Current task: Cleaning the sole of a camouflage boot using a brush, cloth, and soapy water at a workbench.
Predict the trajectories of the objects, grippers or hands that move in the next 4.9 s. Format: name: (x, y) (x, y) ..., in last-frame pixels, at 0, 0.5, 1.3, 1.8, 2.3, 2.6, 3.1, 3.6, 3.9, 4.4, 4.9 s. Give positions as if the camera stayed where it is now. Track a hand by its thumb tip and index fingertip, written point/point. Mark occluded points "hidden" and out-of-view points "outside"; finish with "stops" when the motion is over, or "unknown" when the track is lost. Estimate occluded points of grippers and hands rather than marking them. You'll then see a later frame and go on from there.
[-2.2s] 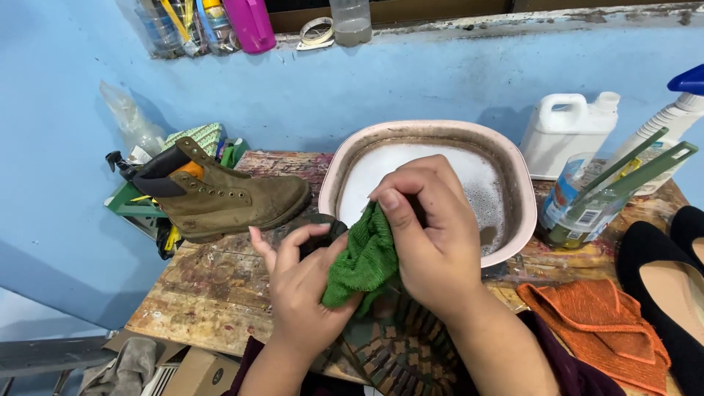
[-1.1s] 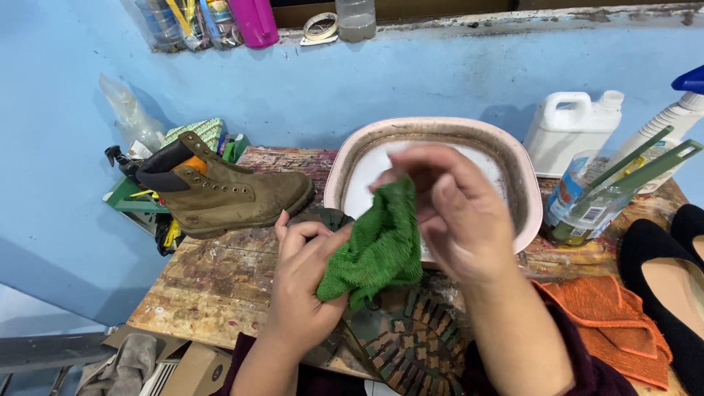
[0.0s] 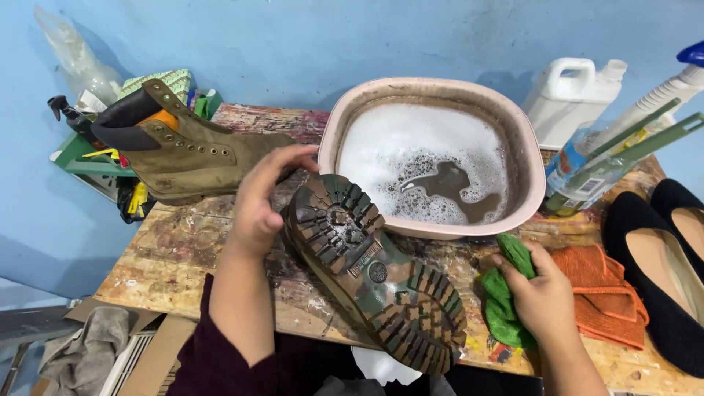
boot with camouflage sole: (374, 275) (372, 272) (359, 269) (358, 272) (356, 262) (351, 258) (353, 253) (355, 254) (353, 245) stops
green cloth: (506, 295) (529, 293) (520, 297) (657, 156) (613, 180) (582, 226) (529, 305) (458, 186) (424, 176) (390, 200) (377, 210)
left hand: (268, 220)/(307, 150) (254, 202)/(287, 152) (277, 204)/(310, 171) (271, 220)/(316, 178) (277, 213)/(321, 176) (280, 247)/(314, 163) (292, 258)/(328, 172) (294, 258)/(330, 175) (297, 255)/(331, 175) stops
right hand: (498, 262)/(506, 245) (537, 252)/(587, 242) (549, 267)/(555, 258) (618, 119)/(654, 123) (597, 139)/(580, 104) unknown

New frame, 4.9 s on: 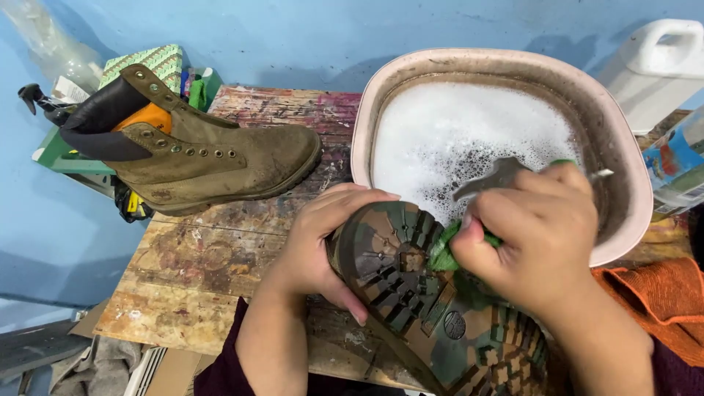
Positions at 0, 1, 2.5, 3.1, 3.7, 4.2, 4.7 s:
green cloth: (453, 247) (439, 252) (466, 230) (449, 228) (467, 254) (465, 254) (453, 269)
right hand: (482, 215)/(492, 243) (478, 219)/(495, 254) (482, 192)/(491, 215) (492, 188)/(493, 210) (499, 228)/(508, 251) (501, 222)/(510, 244) (463, 257)/(503, 268)

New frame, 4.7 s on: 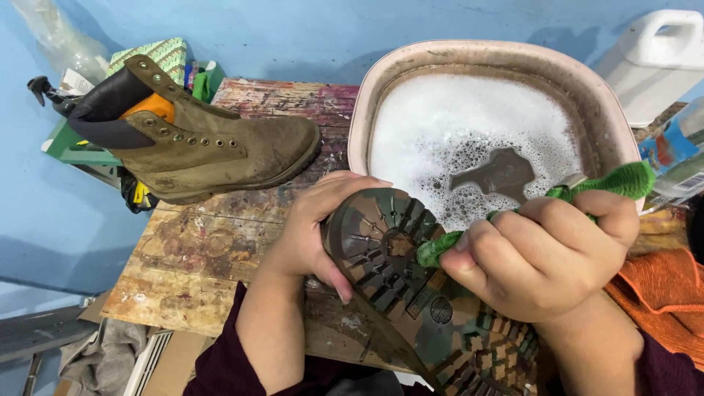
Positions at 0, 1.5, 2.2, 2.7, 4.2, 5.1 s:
boot with camouflage sole: (429, 303) (418, 296) (413, 296) (412, 295) (402, 288) (405, 293)
green cloth: (442, 249) (453, 302) (436, 250) (438, 253) (441, 254) (445, 257)
right hand: (451, 236)/(491, 248) (479, 331)/(481, 299) (477, 217)/(500, 275) (485, 222)/(505, 277) (484, 220)/(502, 275) (488, 222)/(508, 281)

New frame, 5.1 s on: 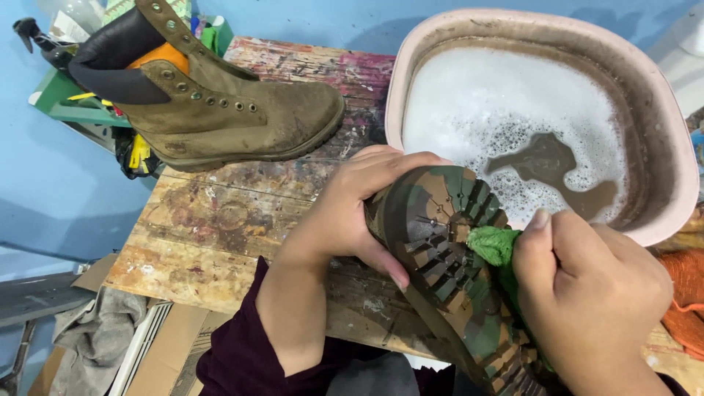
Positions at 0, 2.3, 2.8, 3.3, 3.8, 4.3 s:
boot with camouflage sole: (462, 284) (481, 273) (486, 276) (483, 283) stops
green cloth: (494, 246) (533, 180) (507, 171) (563, 229) (550, 214) (529, 197)
right hand: (548, 213)/(566, 276) (581, 159)/(602, 173) (564, 136)/(589, 178) (521, 133)/(572, 158) (496, 135)/(544, 137) (512, 100)/(558, 126)

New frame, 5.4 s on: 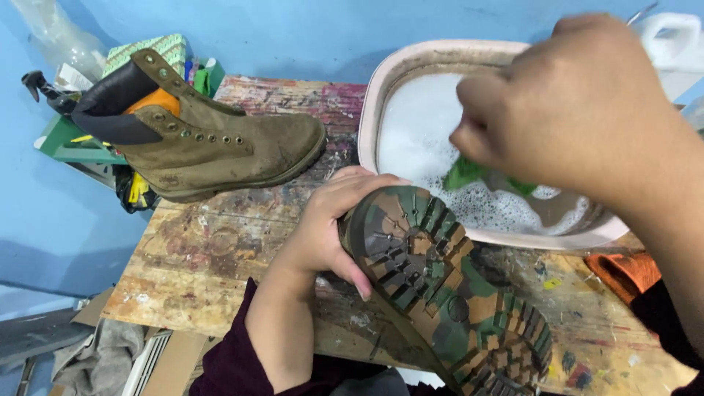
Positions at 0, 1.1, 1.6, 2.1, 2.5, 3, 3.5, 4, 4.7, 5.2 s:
boot with camouflage sole: (445, 297) (444, 298) (443, 300) (443, 296) (442, 297) (438, 296) (461, 304) outside (480, 362) (449, 318)
green cloth: (479, 176) (487, 220) (541, 238) (576, 260) (487, 258) (463, 258) (660, 286) outside stops
left hand: (363, 297)/(402, 186) (364, 298)/(402, 186) (361, 297)/(402, 187) (359, 294)/(398, 185) (356, 298)/(399, 188) (357, 300)/(399, 188) (366, 305)/(403, 168) outside/(441, 320) outside/(404, 292) (417, 382)/(344, 231)
right hand: (493, 95)/(535, 130) (507, 122)/(551, 172) (502, 148)/(554, 170) (584, 185)/(602, 214) (508, 194)/(536, 232) (493, 210)/(514, 238) (661, 244)/(695, 233) outside outside outside

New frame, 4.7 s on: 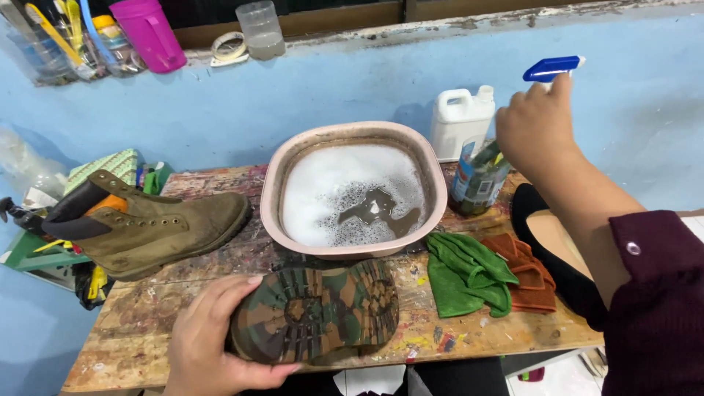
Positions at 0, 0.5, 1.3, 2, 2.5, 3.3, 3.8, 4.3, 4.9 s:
boot with camouflage sole: (313, 314) (315, 302) (317, 304) (311, 299) (311, 298) (315, 297) (321, 296) (321, 291) (319, 288)
green long-handled brush: (492, 152) (502, 152) (420, 215) (331, 301) (335, 299) (340, 277) (329, 232) (327, 229) (295, 252)
left hand: (297, 360)/(255, 278) (294, 348)/(237, 259) (298, 344)/(247, 266) (296, 340)/(245, 264) (295, 331)/(246, 258) (293, 327)/(244, 256) (294, 328)/(246, 253) (294, 325)/(246, 248) (291, 322)/(249, 244)
right hand: (521, 126)/(523, 139) (545, 175)/(538, 173) (438, 234)/(455, 229) (376, 282)/(391, 309) (379, 281)/(394, 310) (380, 254)/(397, 281) (340, 189)/(368, 204) (336, 186)/(363, 201) (298, 187)/(321, 207)

